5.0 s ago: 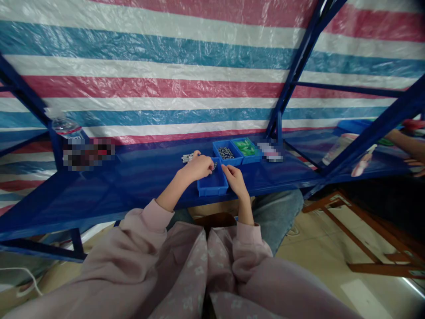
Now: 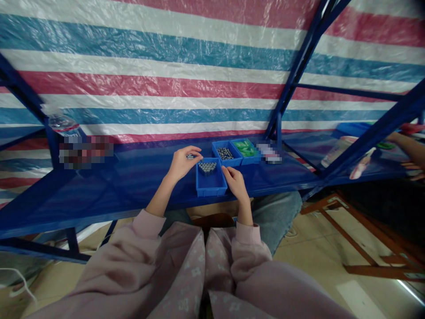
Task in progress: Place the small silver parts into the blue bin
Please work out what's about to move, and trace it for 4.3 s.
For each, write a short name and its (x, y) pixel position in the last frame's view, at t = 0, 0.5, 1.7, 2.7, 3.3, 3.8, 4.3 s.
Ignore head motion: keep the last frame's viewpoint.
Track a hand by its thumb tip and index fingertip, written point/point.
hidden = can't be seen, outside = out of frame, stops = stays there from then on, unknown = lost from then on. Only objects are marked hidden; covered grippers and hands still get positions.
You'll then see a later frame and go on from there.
small silver cylindrical part: (199, 158) (213, 166) hidden hidden hidden hidden hidden
left hand: (202, 157)/(202, 153) (213, 168)/(216, 166) (210, 172)/(214, 170) (213, 173)/(215, 169) (182, 163)/(183, 161) stops

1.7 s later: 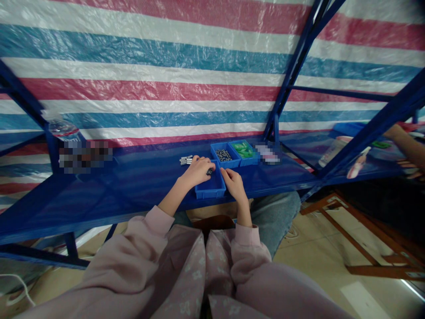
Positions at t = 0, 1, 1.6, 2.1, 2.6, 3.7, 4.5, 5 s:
small silver cylindrical part: hidden hidden hidden (182, 163) (181, 163) (206, 171) (207, 173) hidden
left hand: (209, 174)/(213, 172) (212, 174)/(214, 171) (181, 165)/(182, 163) (183, 166)/(183, 165) (182, 166)/(181, 163) (206, 173)/(208, 171) (204, 176)/(210, 175) (187, 157)/(185, 150)

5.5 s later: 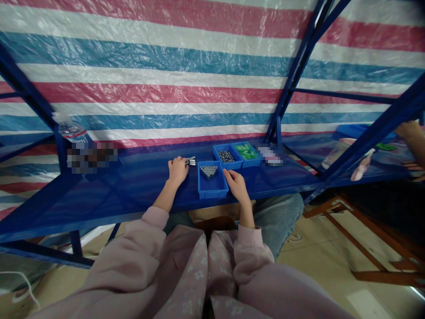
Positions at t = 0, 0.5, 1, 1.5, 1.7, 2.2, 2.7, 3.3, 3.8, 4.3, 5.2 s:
small silver cylindrical part: (187, 163) (184, 165) (186, 163) (213, 166) (215, 171) (213, 174) hidden hidden hidden hidden hidden
small silver cylindrical part: hidden hidden hidden hidden hidden hidden hidden (186, 160) (186, 161) (200, 154) (211, 176)
left hand: (187, 165)/(188, 163) (183, 166)/(182, 168) (185, 165)/(184, 167) (211, 165)/(210, 166) (216, 173)/(215, 174) (213, 177)/(212, 177) (213, 178)/(213, 173) (184, 162)/(185, 159) (185, 162)/(186, 162) (199, 154)/(199, 152) (210, 179)/(213, 177)

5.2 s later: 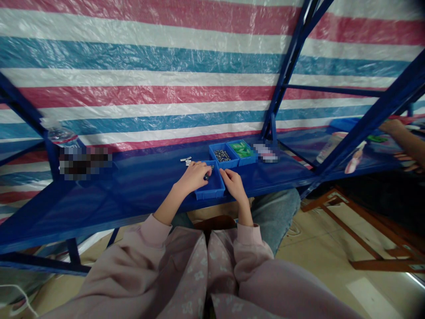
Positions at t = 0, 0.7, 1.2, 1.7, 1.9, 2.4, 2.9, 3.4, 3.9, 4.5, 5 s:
small silver cylindrical part: (183, 160) (183, 160) (183, 160) (183, 161) (183, 162) (179, 165) (199, 165) (201, 170) hidden hidden hidden
left hand: (206, 179)/(209, 177) (208, 179)/(208, 174) (208, 172)/(206, 168) (181, 165)/(186, 158) (181, 164)/(185, 162) (179, 164)/(178, 165) (197, 164)/(196, 162) (198, 173)/(201, 174) (196, 173)/(199, 165) (197, 172)/(197, 161) (197, 172)/(198, 170)

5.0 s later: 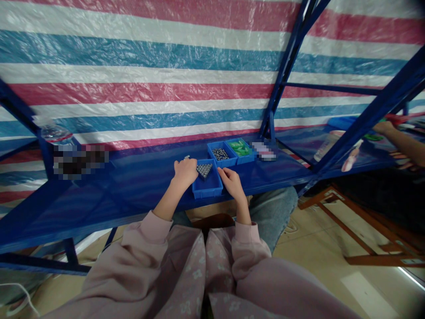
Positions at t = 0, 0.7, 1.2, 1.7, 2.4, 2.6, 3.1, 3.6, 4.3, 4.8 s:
small silver cylindrical part: (187, 163) (187, 163) (187, 163) (187, 163) (187, 163) (187, 163) (186, 162) (198, 171) hidden hidden
left hand: (194, 171)/(196, 168) (195, 171)/(196, 170) (195, 170)/(197, 169) (191, 158)/(192, 151) (188, 167)/(187, 164) (188, 167)/(186, 163) (186, 163)/(185, 163) (197, 173)/(200, 172) (196, 172)/(195, 167) (195, 171)/(195, 168)

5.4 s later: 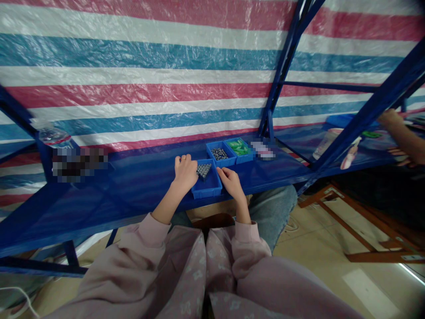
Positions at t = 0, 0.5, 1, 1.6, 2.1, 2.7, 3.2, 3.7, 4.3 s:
left hand: (195, 172)/(195, 170) (194, 172)/(195, 169) (194, 170)/(195, 169) (194, 167)/(196, 172) (194, 169)/(195, 169) (194, 170)/(194, 171) (188, 157)/(189, 159) (188, 166)/(190, 163) (189, 166)/(188, 163)

